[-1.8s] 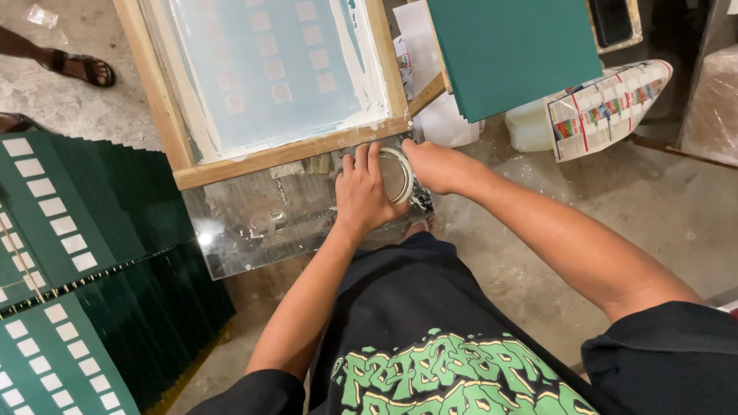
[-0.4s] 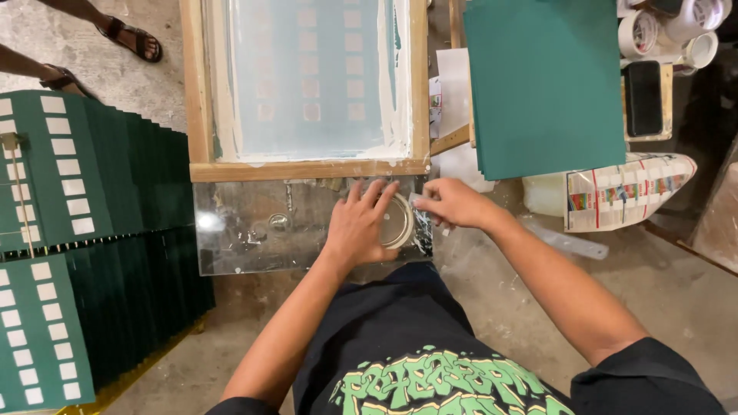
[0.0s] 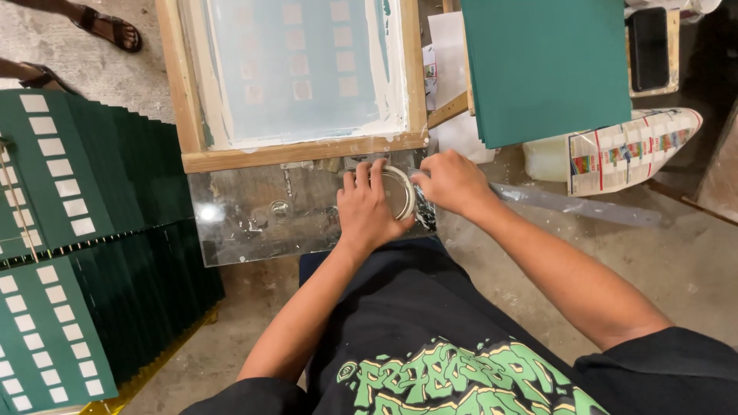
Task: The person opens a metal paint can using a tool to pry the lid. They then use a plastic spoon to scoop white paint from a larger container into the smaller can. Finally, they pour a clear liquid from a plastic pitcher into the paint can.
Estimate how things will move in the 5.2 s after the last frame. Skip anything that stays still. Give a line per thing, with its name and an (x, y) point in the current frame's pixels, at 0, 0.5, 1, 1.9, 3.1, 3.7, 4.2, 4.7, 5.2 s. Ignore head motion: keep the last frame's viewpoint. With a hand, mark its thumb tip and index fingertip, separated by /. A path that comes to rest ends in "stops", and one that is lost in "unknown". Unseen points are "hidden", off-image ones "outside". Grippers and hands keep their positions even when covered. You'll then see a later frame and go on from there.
small metal paint can: (387, 194) (386, 198) (391, 204) (390, 205) (381, 208) (379, 201) (378, 203) (373, 208) (378, 199)
long steel ruler: (537, 198) (451, 210) (447, 214) (441, 221) (454, 223) (486, 214) (489, 209) (495, 222) (434, 198)
left hand: (408, 215)/(380, 160) (401, 220)/(384, 163) (401, 229)/(397, 170) (398, 233)/(396, 168) (384, 242)/(399, 160) (402, 221)/(374, 169) (396, 225)/(378, 170) (388, 234)/(380, 169) (400, 223)/(381, 145)
right hand: (415, 177)/(426, 177) (416, 187)/(431, 203) (422, 192)/(427, 205) (419, 183)/(429, 206) (406, 184)/(420, 207) (395, 176)/(406, 191) (391, 173)/(403, 188) (392, 178)/(405, 193) (394, 171)/(412, 195)

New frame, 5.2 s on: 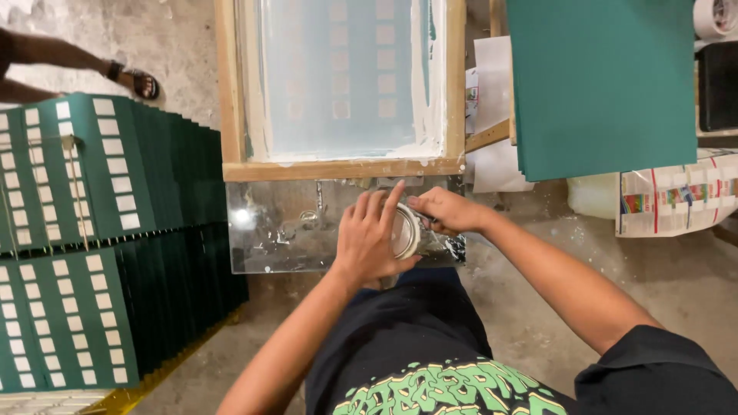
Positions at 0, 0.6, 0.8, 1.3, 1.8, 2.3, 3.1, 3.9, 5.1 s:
small metal paint can: (392, 232) (385, 229) (385, 231) (386, 232) (384, 229) (388, 231) (377, 216) (370, 221) (368, 227)
long steel ruler: (450, 229) (462, 248) hidden hidden hidden (450, 264) hidden hidden hidden
left hand: (413, 256)/(398, 180) (404, 248)/(384, 197) (401, 253)/(389, 199) (395, 258)/(397, 198) (394, 265)/(413, 194) (404, 246)/(394, 192) (398, 243)/(379, 180) (395, 241)/(361, 192) (392, 245)/(365, 193)
right hand: (412, 199)/(428, 224) (408, 201)/(422, 226) (407, 204)/(418, 218) (413, 204)/(423, 220) (414, 203)/(410, 222) (404, 199)/(408, 229) (404, 191)/(408, 212) (394, 189)/(409, 205) (394, 191)/(403, 216)

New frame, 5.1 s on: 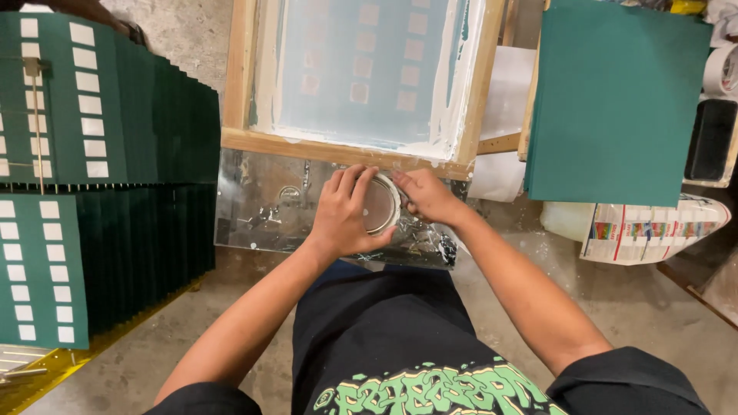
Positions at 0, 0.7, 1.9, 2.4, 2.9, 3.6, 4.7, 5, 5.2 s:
long steel ruler: hidden (447, 234) (481, 226) (486, 216) (499, 224) (455, 244) (438, 234) (471, 245) (434, 241)
left hand: (391, 226)/(373, 168) (379, 228)/(375, 169) (387, 215)/(351, 169) (390, 216)/(355, 172) (388, 225)/(361, 175) (384, 210)/(347, 165) (378, 229)/(368, 171) (382, 237)/(376, 180) (387, 236)/(385, 181)
right hand: (396, 172)/(400, 198) (393, 169)/(404, 199) (386, 179)/(394, 192) (386, 174)/(392, 186) (382, 175)/(399, 189) (393, 178)/(396, 197) (386, 177)/(396, 203) (382, 187)/(387, 198) (387, 184)/(398, 213)

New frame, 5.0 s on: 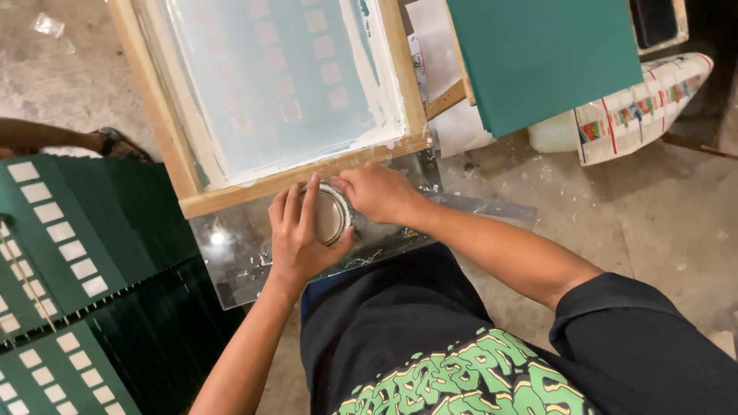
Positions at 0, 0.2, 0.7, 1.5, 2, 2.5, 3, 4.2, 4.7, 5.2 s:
long steel ruler: (441, 201) (406, 211) (397, 210) (401, 204) (439, 176) (439, 191) (401, 202) (443, 194) (401, 210) (401, 208)
left hand: (350, 227)/(316, 176) (352, 224)/(324, 174) (349, 223)/(316, 173) (345, 226)/(315, 169) (344, 218)/(298, 169) (340, 225)/(305, 173) (341, 232)/(306, 171) (343, 212)/(294, 180) (341, 224)/(301, 186) (340, 224)/(302, 187)
right hand: (333, 180)/(346, 189) (340, 176)/(362, 198) (330, 172)/(350, 192) (334, 168)/(359, 190) (336, 176)/(358, 185) (337, 176)/(358, 190) (342, 179)/(367, 199) (335, 181)/(355, 191) (345, 188)/(365, 204) (338, 187)/(357, 204)

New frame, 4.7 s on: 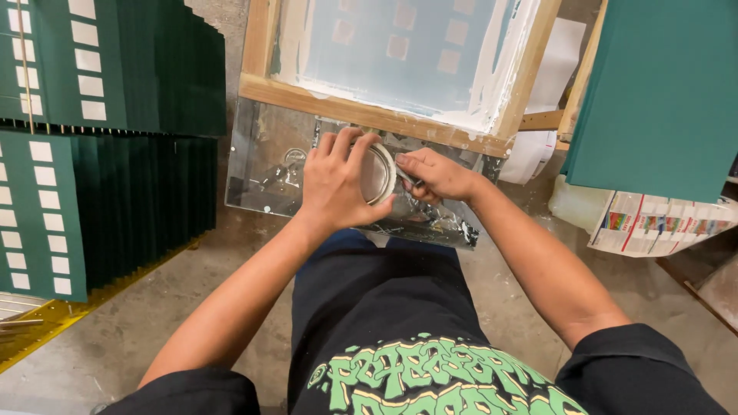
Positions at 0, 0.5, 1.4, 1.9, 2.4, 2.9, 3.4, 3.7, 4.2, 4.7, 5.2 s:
small metal paint can: (363, 173) (362, 172) (354, 177) (354, 171) (353, 170) (348, 171) (346, 169) (346, 169) (352, 170) stops
long steel ruler: (444, 207) (445, 206) (446, 210) (446, 252) (443, 204) (435, 215) (434, 218) (429, 218) (439, 214) (450, 210) (446, 187)
left hand: (387, 193)/(372, 135) (386, 193)/(372, 136) (373, 200)/(374, 125) (382, 190)/(341, 131) (379, 192)/(347, 134) (375, 191)/(347, 130) (372, 190)/(343, 128) (370, 189)/(345, 126) (379, 180)/(329, 137) (384, 185)/(335, 140) (385, 185)/(336, 141)
right hand: (401, 157)/(411, 184) (396, 153)/(401, 178) (391, 149)/(402, 180) (392, 169)/(395, 192) (390, 158)/(401, 179) (386, 158)/(391, 187) (382, 148)/(387, 178) (382, 145)/(386, 181) (386, 148)/(392, 167) (398, 146)/(409, 177) (393, 140)/(406, 169)

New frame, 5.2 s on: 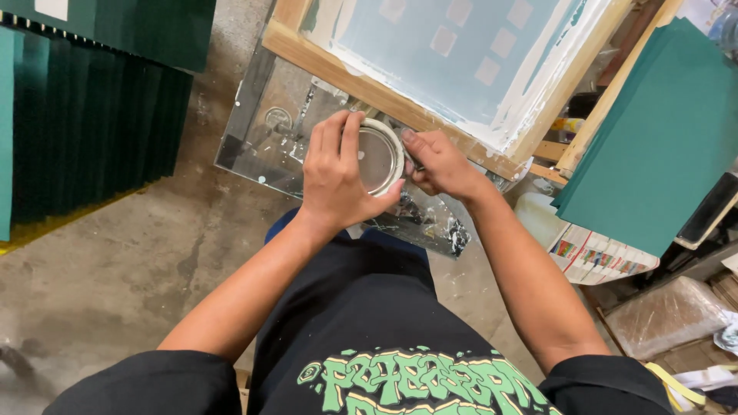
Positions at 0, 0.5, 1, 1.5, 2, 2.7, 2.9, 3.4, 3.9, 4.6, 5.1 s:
long steel ruler: (450, 196) (499, 224) (456, 202) (447, 204) (446, 205) (446, 191) (502, 201) (443, 183) (492, 179) (505, 207) (501, 191)
left hand: (394, 178)/(359, 115) (390, 184)/(363, 118) (391, 186)/(366, 111) (391, 176)/(363, 109) (386, 179)/(370, 100) (385, 184)/(374, 96) (384, 185)/(373, 97) (387, 183)/(377, 99) (391, 184)/(375, 109) stops
right hand: (409, 133)/(413, 168) (396, 134)/(403, 156) (396, 133)/(400, 167) (399, 124)/(403, 165) (396, 140)/(400, 166) (397, 130)/(406, 160) (388, 129)/(401, 150) (390, 131)/(404, 157) (406, 141)/(413, 155) (414, 144)/(425, 165) (410, 147)/(424, 167)

